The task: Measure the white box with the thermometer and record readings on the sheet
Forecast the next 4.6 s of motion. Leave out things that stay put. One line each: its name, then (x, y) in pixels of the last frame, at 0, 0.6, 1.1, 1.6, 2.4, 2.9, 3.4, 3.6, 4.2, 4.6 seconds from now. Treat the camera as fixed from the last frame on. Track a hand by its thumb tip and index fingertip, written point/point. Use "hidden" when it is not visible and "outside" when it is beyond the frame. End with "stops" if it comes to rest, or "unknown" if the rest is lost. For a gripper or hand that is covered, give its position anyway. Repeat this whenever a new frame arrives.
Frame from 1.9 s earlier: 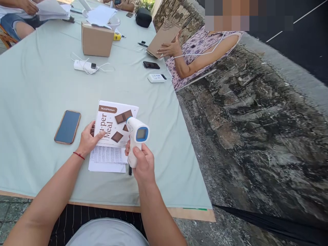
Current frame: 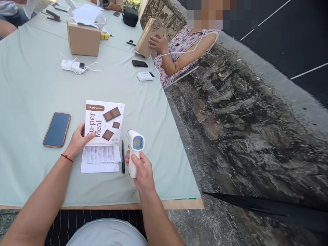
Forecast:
white Super Meal box: (104, 123) (102, 122) (102, 119) (96, 112) stops
white and blue infrared thermometer: (135, 150) (144, 150) (143, 147) (144, 150) stops
black pen: (123, 156) (123, 156) (123, 156) (127, 158) (139, 169) (134, 170) stops
left hand: (97, 132)/(92, 124) (97, 132)/(92, 125) (94, 133)/(88, 122) (88, 129)/(76, 114) (112, 161)/(116, 157) stops
right hand: (131, 153)/(129, 155) (137, 153)/(135, 154) (139, 152)/(146, 147) (129, 151)/(125, 145) (121, 164)/(121, 164) (120, 164)/(119, 165) stops

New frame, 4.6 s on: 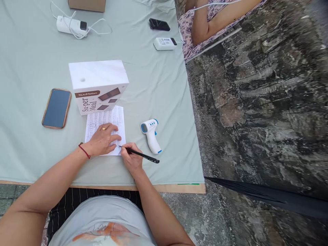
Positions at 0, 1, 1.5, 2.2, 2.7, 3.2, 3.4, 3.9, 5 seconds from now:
white Super Meal box: (98, 87) (98, 87) (98, 87) (99, 90) (113, 108) (111, 108) (112, 107) (111, 107) (105, 96)
white and blue infrared thermometer: (151, 134) (151, 134) (151, 134) (151, 134) (150, 127) (126, 116) (125, 116) (124, 116) (149, 127)
black pen: (139, 154) (146, 156) (129, 152) (121, 155) stops
left hand: (114, 143)/(119, 141) (114, 143)/(118, 141) (79, 107)/(66, 103) (92, 111)/(77, 93) (101, 117)/(94, 108) (102, 119)/(96, 108) (102, 120)/(96, 108) (102, 120)/(96, 108) (97, 116)/(86, 101)
right hand: (123, 148)/(123, 149) (129, 145)/(128, 145) (129, 145)/(131, 130) (135, 143)/(131, 131) (143, 132)/(143, 131) (123, 119)/(117, 121) (121, 118)/(116, 121) (120, 118)/(116, 118) (144, 133)/(150, 129)

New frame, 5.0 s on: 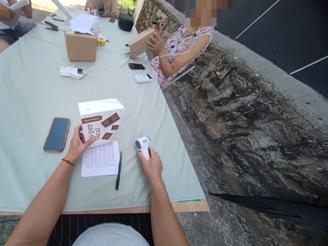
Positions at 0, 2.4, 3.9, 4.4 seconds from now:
white Super Meal box: (101, 122) (106, 116) stops
white and blue infrared thermometer: (144, 146) (149, 155) stops
black pen: (119, 171) (134, 144) (137, 151) (137, 151)
right hand: (139, 152)/(145, 147) (121, 143)/(122, 142) (122, 149)/(122, 150) (122, 148)/(122, 149)

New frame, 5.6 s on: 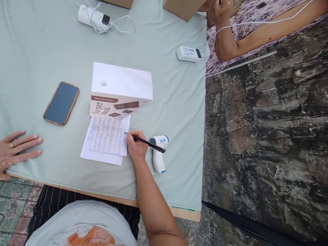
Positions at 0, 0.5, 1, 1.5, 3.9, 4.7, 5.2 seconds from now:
white and blue infrared thermometer: (158, 152) (158, 152) (158, 152) (158, 152) (125, 123) (122, 123) (125, 127)
right hand: (129, 135)/(128, 136) (130, 135)/(129, 136) (132, 135)/(131, 136) (131, 135)/(130, 136) (121, 128)/(114, 128) (118, 125)/(113, 126) (120, 128)/(118, 130)

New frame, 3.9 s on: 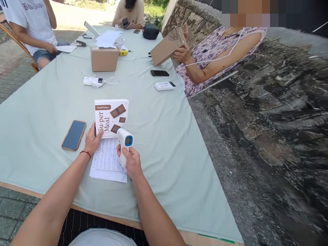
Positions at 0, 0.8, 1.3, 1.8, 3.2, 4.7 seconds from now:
white and blue infrared thermometer: (125, 143) (124, 143) (126, 147) (152, 147) (155, 154) (155, 154)
black pen: hidden hidden hidden (132, 165) (157, 162) (146, 160)
right hand: (123, 148)/(118, 149) (121, 146)/(118, 148) (122, 148)/(122, 151) (146, 149)/(147, 150) (142, 153)/(140, 151) (132, 156)/(130, 156)

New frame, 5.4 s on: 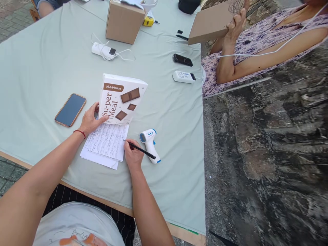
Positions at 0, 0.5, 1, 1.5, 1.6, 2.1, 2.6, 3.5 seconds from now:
white and blue infrared thermometer: (150, 144) (150, 144) (150, 144) (150, 144) (150, 144) (147, 140) (123, 128) (122, 129)
black pen: (139, 149) (141, 150) (141, 149) (131, 152) (130, 152) (128, 153) hidden hidden
right hand: (126, 142)/(124, 142) (127, 142)/(125, 142) (127, 143)/(125, 142) (132, 145)/(128, 137) (132, 144)/(127, 136) (142, 143)/(150, 140) (119, 133)/(116, 135) (118, 133)/(115, 135)

